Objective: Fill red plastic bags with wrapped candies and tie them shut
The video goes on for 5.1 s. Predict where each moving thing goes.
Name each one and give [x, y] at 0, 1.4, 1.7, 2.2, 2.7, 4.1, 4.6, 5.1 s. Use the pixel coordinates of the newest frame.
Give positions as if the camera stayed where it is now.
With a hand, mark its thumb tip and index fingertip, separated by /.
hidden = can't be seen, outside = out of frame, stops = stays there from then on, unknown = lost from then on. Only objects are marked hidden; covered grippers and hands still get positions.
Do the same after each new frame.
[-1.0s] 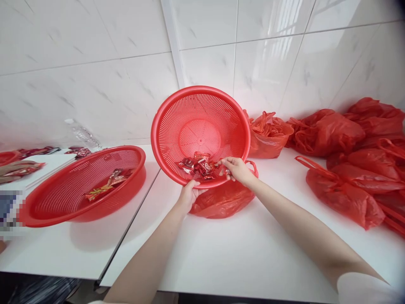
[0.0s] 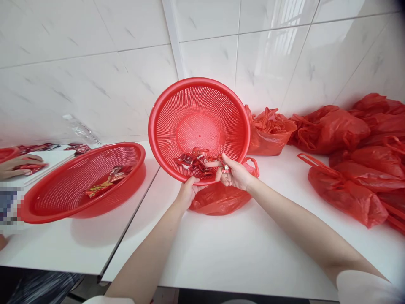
red plastic colander: [199, 133] [195, 135] [193, 134] [206, 136] [209, 135] [192, 132] [207, 129] [202, 134]
small red and gold candy: [225, 169] [230, 191] [230, 191] hidden hidden hidden hidden hidden
dark wrapped candy: hidden [212, 171] [216, 170] [225, 199] [225, 199] hidden hidden hidden
dark red and silver candy: hidden hidden hidden [203, 170] [212, 171] [227, 192] hidden hidden
red and white wrapped candy: hidden hidden hidden hidden hidden [222, 167] [221, 193] [221, 193]
left hand: [200, 179]/[204, 172] [197, 178]/[202, 170] [196, 177]/[201, 170] [209, 184]/[210, 176] [207, 184]/[210, 173] [196, 177]/[199, 172] [204, 181]/[207, 174] [204, 180]/[208, 173]
right hand: [221, 155]/[207, 165] [212, 172]/[208, 173] [213, 173]/[209, 171] [210, 179]/[198, 171] [210, 172]/[206, 167] [221, 171]/[223, 175] [212, 184]/[207, 170] [211, 191]/[203, 173]

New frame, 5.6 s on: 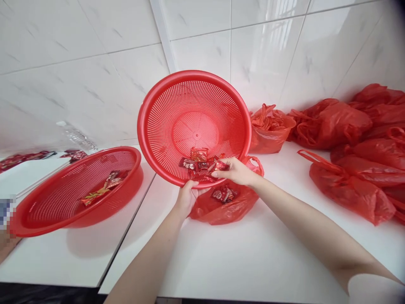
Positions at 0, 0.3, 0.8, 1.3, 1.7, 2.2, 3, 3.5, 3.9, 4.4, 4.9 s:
red plastic colander: [195, 131] [190, 130] [214, 131] [199, 124] [200, 129] [203, 130] [198, 129] [192, 133] [194, 132] [202, 131] [200, 129]
red wrapped candy: [218, 166] [220, 178] hidden hidden hidden hidden hidden hidden hidden hidden hidden
small wrapped candy: hidden hidden [208, 173] [217, 166] hidden hidden hidden hidden hidden hidden hidden
small red candy: hidden hidden hidden hidden hidden [215, 173] [221, 173] [223, 161] [231, 191] hidden hidden
left hand: [200, 182]/[204, 173] [197, 180]/[202, 172] [210, 189]/[213, 179] [201, 183]/[202, 173] [201, 183]/[203, 174] [200, 183]/[203, 175] [197, 183]/[200, 177] [195, 181]/[199, 176] [197, 182]/[201, 176] stops
right hand: [212, 178]/[209, 175] [215, 181]/[218, 184] [208, 181]/[201, 173] [215, 167]/[216, 168] [217, 165]/[214, 162] [216, 175]/[209, 173] [217, 164]/[216, 174] [218, 165]/[213, 162] [218, 160]/[211, 169] [217, 161]/[213, 166] [219, 157]/[219, 157]

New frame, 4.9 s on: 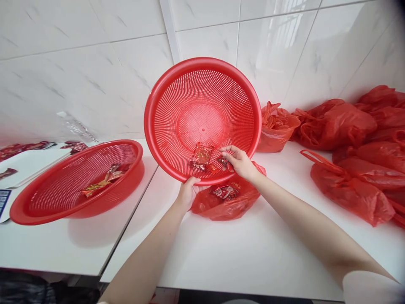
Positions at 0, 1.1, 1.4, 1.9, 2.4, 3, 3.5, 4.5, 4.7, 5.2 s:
square red snack packet: [202, 155] [202, 155] [202, 155] [202, 155] [202, 155] [218, 165] [225, 148] [218, 148] [219, 154] [217, 157]
dark red and white candy: hidden [201, 168] [201, 168] [212, 166] hidden hidden hidden hidden hidden hidden
right hand: [221, 153]/[220, 154] [216, 166]/[217, 168] [217, 164]/[217, 176] [215, 167]/[213, 163] [216, 166]/[212, 161] [214, 167]/[212, 171] [232, 142]/[213, 158] [226, 149]/[213, 149] [225, 148]/[219, 145] [223, 151]/[224, 153]

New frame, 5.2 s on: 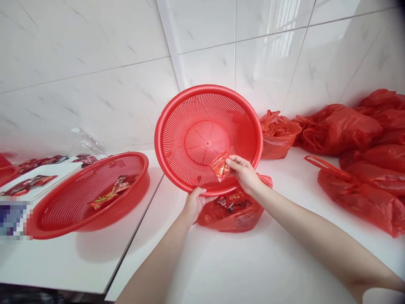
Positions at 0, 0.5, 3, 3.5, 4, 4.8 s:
red plastic colander: [208, 141] [207, 143] [85, 193] [74, 219] [83, 208] [83, 208]
red plastic colander with yellow and red candies: [92, 194] [92, 194] hidden [207, 149] stops
red plastic bag: [232, 211] [232, 211] [232, 211] [232, 211] [226, 221] [230, 174]
square red snack packet: [221, 167] [229, 173] [233, 211] [233, 211] [233, 211] hidden
right hand: [226, 160]/[228, 162] [228, 157]/[225, 161] [179, 172]/[168, 180] [128, 200]/[129, 201] [196, 193]/[190, 186] [275, 122]/[281, 114]

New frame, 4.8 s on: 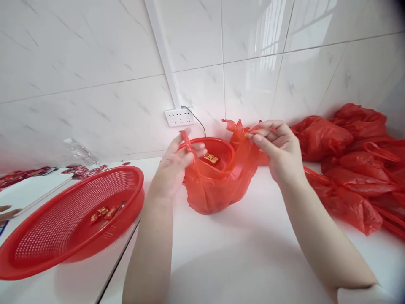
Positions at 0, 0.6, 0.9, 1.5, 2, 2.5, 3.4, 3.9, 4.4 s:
red plastic bag: [217, 184] [218, 196] [217, 199] [223, 189] [231, 201] [229, 194] [233, 188] [236, 205] hidden
left hand: [196, 156]/[193, 134] [221, 160]/[219, 174] [214, 159]/[227, 160] [218, 180]/[230, 179] [215, 173]/[217, 174] [215, 173]/[217, 175] [195, 173]/[195, 191] [202, 178]/[202, 175] [199, 179]/[199, 176]
right hand: [254, 138]/[259, 131] [229, 164]/[226, 161] [245, 150]/[245, 143] [239, 167]/[235, 168] [229, 169]/[225, 166] [231, 162]/[229, 161] [275, 162]/[273, 160] [243, 193]/[238, 177] unknown

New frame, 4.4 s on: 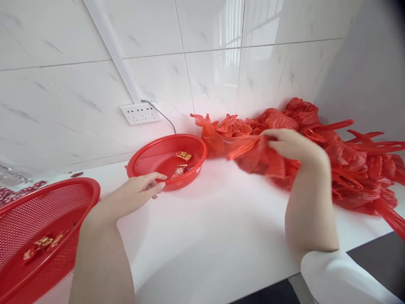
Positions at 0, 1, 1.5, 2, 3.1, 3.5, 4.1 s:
red plastic bag: hidden [230, 128] [243, 107] [208, 165] [197, 182] [182, 169] [187, 188]
left hand: [165, 184]/[166, 179] [175, 190]/[176, 190] [177, 188]/[178, 189] [180, 170]/[183, 157] [172, 168]/[173, 166] [173, 158]/[179, 163] [153, 168]/[151, 152]

